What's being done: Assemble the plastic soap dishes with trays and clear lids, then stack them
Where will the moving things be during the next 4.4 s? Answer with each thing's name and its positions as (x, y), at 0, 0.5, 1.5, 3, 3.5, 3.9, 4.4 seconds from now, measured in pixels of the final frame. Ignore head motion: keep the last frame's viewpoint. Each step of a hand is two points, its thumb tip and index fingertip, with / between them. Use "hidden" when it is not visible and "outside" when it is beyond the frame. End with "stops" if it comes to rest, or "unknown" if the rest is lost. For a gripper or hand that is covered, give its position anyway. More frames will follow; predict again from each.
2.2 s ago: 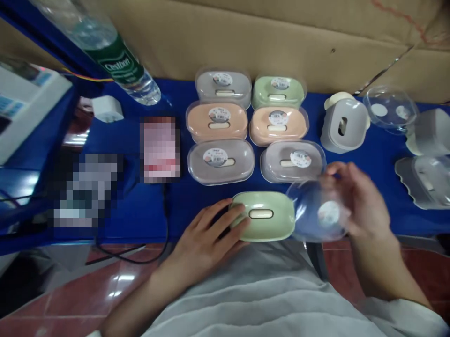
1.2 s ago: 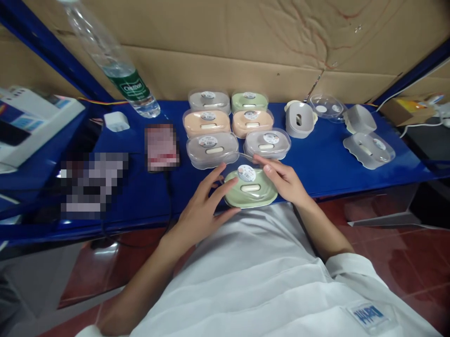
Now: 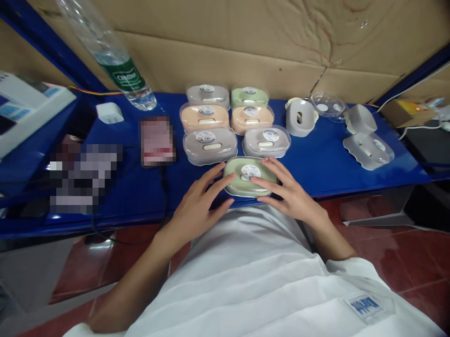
green soap dish: (250, 179) (213, 91) (207, 84) stops
clear lid with sticker: (250, 174) (212, 85) (206, 75) stops
gray slotted soap tray: (301, 117) (301, 117) (311, 108) (239, 176) (233, 175) (242, 177) (244, 177)
cream soap dish base: (302, 111) (302, 111) (301, 115) (282, 189) (242, 195) (246, 194) (249, 192)
left hand: (230, 200)/(236, 175) (224, 194)/(221, 167) (230, 200)/(232, 176) (226, 197)/(232, 192) (225, 195)/(230, 190) (234, 199)/(240, 193) (235, 200)/(240, 191)
right hand: (260, 201)/(251, 181) (225, 111)/(214, 83) (305, 136)/(302, 119) (286, 213)/(279, 206) (271, 194)/(260, 190) (306, 122)/(309, 107) (259, 196)/(249, 178)

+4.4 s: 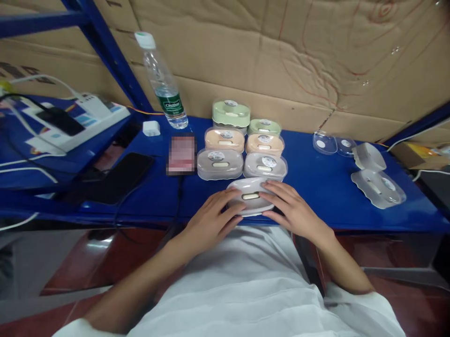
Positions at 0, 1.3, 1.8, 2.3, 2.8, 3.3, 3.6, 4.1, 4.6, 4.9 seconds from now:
clear lid with sticker: (325, 143) (331, 151) (262, 206) (256, 198) (250, 195) stops
left hand: (239, 217)/(245, 208) (240, 221)/(243, 211) (240, 221)/(249, 198) (240, 222)/(245, 194) (240, 218)/(238, 185) stops
right hand: (262, 216)/(255, 197) (363, 153)/(349, 145) (283, 186)/(278, 180) (282, 193)/(276, 185) (260, 219)/(260, 188) (260, 221)/(255, 197) (260, 220)/(256, 193) (262, 220)/(265, 194) stops

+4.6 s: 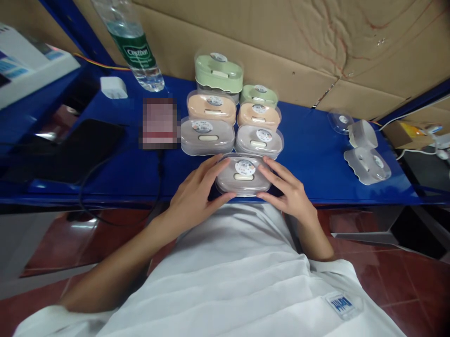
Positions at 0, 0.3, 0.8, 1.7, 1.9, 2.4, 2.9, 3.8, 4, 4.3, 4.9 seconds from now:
gray slotted soap tray: (243, 177) (244, 177) (252, 173) (265, 85) stops
clear lid with sticker: (244, 172) (245, 173) (254, 166) (266, 77) stops
gray slotted soap tray: (367, 166) (367, 166) (367, 166) (367, 166) (367, 166) (328, 167) (274, 186) (251, 183) (248, 183) (253, 181) (297, 173)
cream soap dish base: hidden hidden hidden hidden hidden hidden hidden hidden hidden (230, 198) (241, 182)
clear lid with sticker: (372, 163) (372, 163) (372, 163) (372, 163) (372, 163) (330, 164) (275, 183) (313, 164) (315, 160) stops
left hand: (233, 193)/(230, 160) (233, 193)/(230, 162) (231, 198)/(219, 155) (230, 194)/(235, 176) (230, 194)/(236, 183) (230, 194)/(236, 185) (240, 209)/(244, 178) (238, 206)/(241, 185) (238, 207)/(240, 184) (239, 203)/(241, 171) (225, 198)/(227, 192)
right hand: (258, 195)/(261, 166) (257, 198)/(262, 167) (270, 194)/(279, 164) (290, 112)/(302, 85) (331, 144)/(344, 128) (322, 177)/(328, 160) (272, 207)/(278, 177) (302, 178)/(311, 158) (254, 210)/(247, 187) (259, 205)/(252, 190) (293, 191)/(293, 181)

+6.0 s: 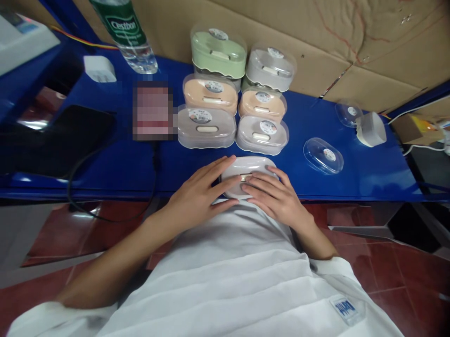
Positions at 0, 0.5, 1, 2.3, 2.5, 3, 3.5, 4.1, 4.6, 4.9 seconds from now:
gray slotted soap tray: (248, 177) (251, 179) (248, 178) (244, 176) (243, 174) (248, 152) (214, 79) stops
clear lid with sticker: (323, 155) (317, 157) (298, 167) (245, 173) (244, 171) (250, 146) (214, 71) stops
gray slotted soap tray: (371, 128) (371, 128) (371, 128) (371, 128) (371, 128) (371, 128) (371, 128) (371, 128) (371, 126) (348, 149)
cream soap dish base: (363, 139) (363, 139) (363, 139) (363, 139) (363, 139) (363, 139) (363, 139) (362, 135) (362, 133) (340, 156)
clear lid with sticker: (349, 113) (349, 113) (349, 113) (349, 113) (349, 113) (349, 113) (349, 113) (352, 112) (322, 114) (322, 114)
left hand: (235, 199)/(244, 181) (234, 199)/(242, 172) (234, 198)/(236, 161) (234, 197)/(232, 154) (233, 196)/(231, 153) (221, 193)/(192, 143) (222, 182)/(220, 151) (224, 185)/(232, 169) (227, 189)/(235, 180) (230, 194)/(237, 187)
right hand: (250, 201)/(240, 190) (316, 172)/(321, 155) (298, 184)/(301, 168) (256, 195)/(248, 174) (254, 197)/(249, 172) (258, 176)/(252, 144) (218, 104)/(215, 63) (336, 118)/(352, 112) (355, 134)/(367, 131) (338, 162)/(343, 154)

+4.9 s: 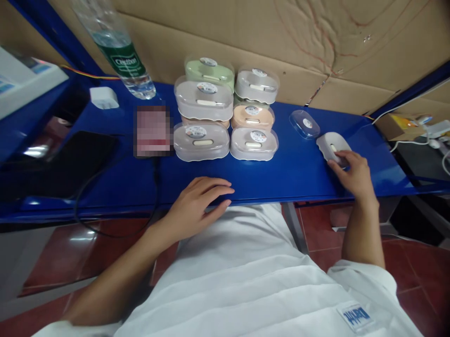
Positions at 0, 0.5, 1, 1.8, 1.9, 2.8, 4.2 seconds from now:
gray slotted soap tray: (335, 150) (286, 183) (305, 171) (314, 154) (313, 160) (244, 184) (231, 191)
cream soap dish base: (328, 157) (273, 195) (262, 196) (242, 188) (243, 188) hidden hidden
clear lid with sticker: (304, 124) (304, 124) (304, 124) (304, 124) (304, 124) (304, 124) (239, 186)
left hand: (227, 200)/(233, 193) (236, 213)/(249, 203) (241, 209)/(250, 204) (226, 205)/(234, 190) (227, 206)/(233, 191) (229, 208)/(236, 191) (230, 208)/(225, 166)
right hand: (329, 163)/(332, 155) (290, 207)/(288, 193) (305, 194)/(304, 181) (310, 159)/(313, 145) (312, 175)/(311, 161) (267, 189)/(257, 173) (257, 206)/(247, 184)

